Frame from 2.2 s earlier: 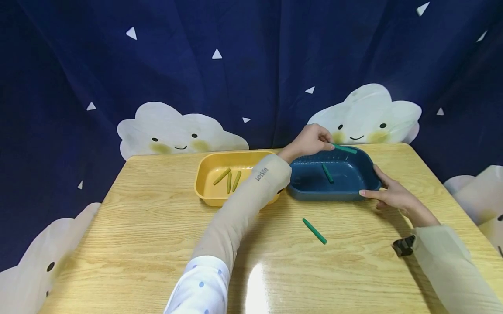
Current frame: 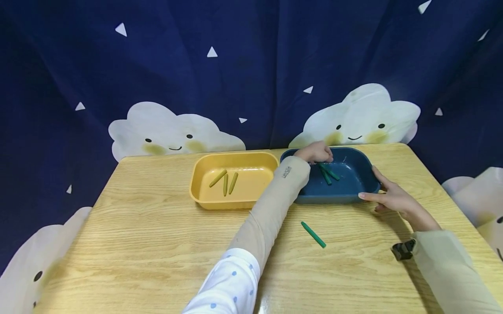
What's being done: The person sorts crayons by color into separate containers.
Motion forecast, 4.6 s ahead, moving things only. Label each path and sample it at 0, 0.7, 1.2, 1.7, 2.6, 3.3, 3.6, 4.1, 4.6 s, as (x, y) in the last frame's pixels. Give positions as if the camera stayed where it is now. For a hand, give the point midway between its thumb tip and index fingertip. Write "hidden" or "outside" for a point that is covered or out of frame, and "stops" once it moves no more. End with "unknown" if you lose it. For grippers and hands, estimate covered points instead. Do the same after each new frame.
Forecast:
left hand: (335, 159) (336, 146) (331, 146) (330, 158) (319, 195) (316, 226) (314, 230) (307, 231) (308, 232)

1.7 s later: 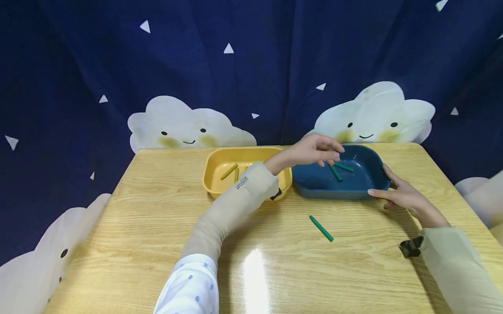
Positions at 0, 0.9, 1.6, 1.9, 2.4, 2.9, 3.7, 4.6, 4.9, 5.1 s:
green crayon: (321, 229) (321, 229) (321, 229) (322, 229) (321, 228) (323, 229) (332, 223) (341, 197) (343, 194) (345, 189)
left hand: (342, 154) (329, 190) (326, 220) (323, 224) (316, 226) (317, 226) (323, 220) (331, 195) (333, 192) (335, 187)

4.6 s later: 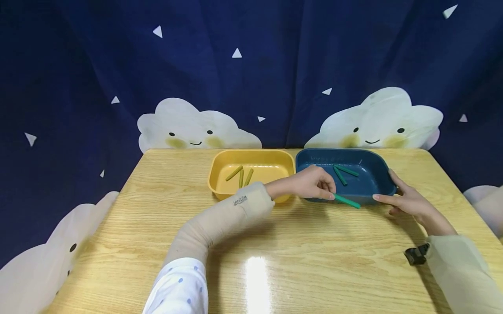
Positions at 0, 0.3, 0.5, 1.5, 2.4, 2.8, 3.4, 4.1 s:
green crayon: (346, 201) (348, 197) (350, 193) (359, 167) (360, 151) (365, 148) (351, 169) (348, 177)
left hand: (335, 198) (338, 195) (340, 190) (350, 166) (352, 150) (356, 148) (352, 159) (353, 156)

